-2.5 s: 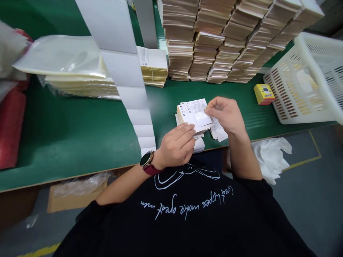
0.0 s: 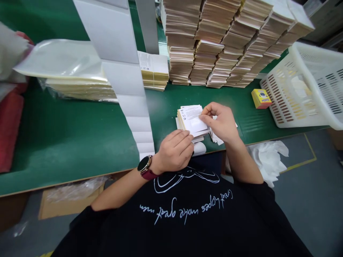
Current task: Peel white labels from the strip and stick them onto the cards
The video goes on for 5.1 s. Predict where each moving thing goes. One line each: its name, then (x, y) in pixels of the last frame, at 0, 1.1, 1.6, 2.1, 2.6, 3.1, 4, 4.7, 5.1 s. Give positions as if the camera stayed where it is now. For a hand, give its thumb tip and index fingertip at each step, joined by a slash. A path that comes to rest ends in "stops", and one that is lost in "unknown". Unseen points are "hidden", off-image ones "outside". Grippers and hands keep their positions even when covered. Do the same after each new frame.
white adhesive label: hidden hidden hidden hidden hidden (231, 136) (198, 126) hidden hidden
printed white card: (194, 119) (194, 119) (201, 118) (225, 124) (228, 125) (228, 125) hidden hidden hidden
printed white card: hidden hidden hidden (197, 120) (197, 120) (197, 120) (197, 120) (202, 118) (223, 122)
left hand: (191, 150)/(194, 147) (190, 149)/(193, 148) (191, 150)/(194, 149) (189, 145)/(184, 149) (193, 144)/(201, 138) (192, 147)/(196, 146) (192, 148)/(194, 145) (192, 148)/(194, 147) (190, 146)/(186, 149)
right hand: (201, 117)/(204, 118) (198, 119)/(208, 117) (203, 117)/(209, 122) (221, 132)/(227, 124) (207, 142)/(211, 140) (240, 134)/(240, 136) (204, 119)/(205, 120) (204, 117)/(209, 122) (224, 125)/(228, 125)

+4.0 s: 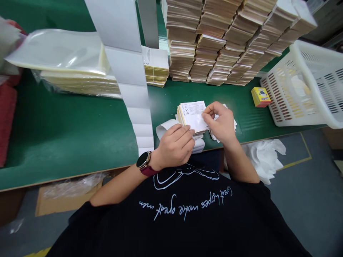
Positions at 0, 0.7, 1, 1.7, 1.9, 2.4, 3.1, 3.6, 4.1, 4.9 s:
white adhesive label: hidden hidden hidden hidden (203, 143) (200, 122) (196, 123) hidden hidden hidden
printed white card: (195, 116) (202, 115) (223, 120) (237, 120) (237, 120) hidden hidden hidden hidden hidden
printed white card: hidden hidden (195, 115) (195, 115) (195, 115) (195, 115) (195, 115) (202, 114) (223, 121) (234, 120)
left hand: (192, 145)/(194, 142) (191, 145)/(194, 143) (190, 143)/(186, 145) (192, 145)/(202, 145) (192, 142)/(198, 143) (188, 144)/(191, 143) (188, 144)/(191, 144) (188, 145)/(192, 144) (188, 143)/(184, 144) (189, 143)/(196, 144)
right hand: (205, 116)/(205, 117) (204, 114)/(209, 119) (224, 122)/(228, 123) (201, 147)/(204, 144) (210, 145)/(211, 148) (203, 113)/(208, 114) (201, 115)/(204, 113) (203, 112)/(205, 115) (223, 126)/(230, 118) (208, 147)/(209, 150)

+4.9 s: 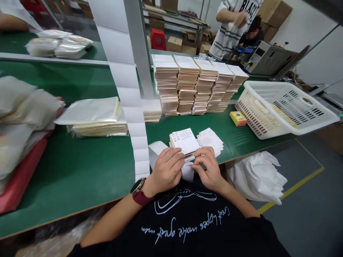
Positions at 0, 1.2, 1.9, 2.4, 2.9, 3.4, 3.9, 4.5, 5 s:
white label backing strip: (187, 171) (193, 169) (192, 168) (188, 168) (173, 165) (172, 159) stops
white adhesive label: (189, 164) (188, 145) hidden hidden hidden hidden hidden hidden hidden
printed white card: (185, 141) (185, 141) (203, 132) (210, 142) hidden hidden hidden hidden hidden
small stack of labeled cards: (210, 142) (210, 142) (210, 142) (210, 142) (207, 146) (207, 147) (229, 143) (227, 146) (232, 149)
left hand: (180, 165)/(186, 165) (181, 167)/(184, 166) (180, 167)/(185, 165) (179, 167)/(183, 166) (202, 175)/(203, 174) (204, 174)/(206, 173) (212, 168)/(211, 159) (216, 148)/(212, 133) (219, 154)/(220, 142)
right hand: (195, 165)/(196, 168) (191, 138)/(192, 139) (206, 130)/(205, 135) (215, 138)/(224, 129) (209, 134)/(216, 136) (204, 149)/(207, 138) (232, 147)/(228, 133) (225, 149)/(224, 136) (231, 153)/(237, 143)

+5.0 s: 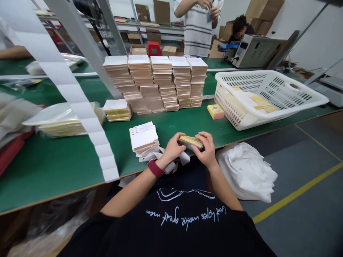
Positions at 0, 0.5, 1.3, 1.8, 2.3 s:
small stack of labeled cards: (191, 142) (188, 144) (194, 128) (203, 100) (199, 104)
left hand: (184, 148)/(187, 137) (186, 146)/(190, 138) (187, 143)/(188, 132) (188, 145)/(192, 146) (189, 146)/(192, 148)
right hand: (193, 146)/(196, 135) (197, 149)/(199, 136) (214, 134)/(217, 128) (221, 108)/(220, 103) (219, 113)/(217, 102)

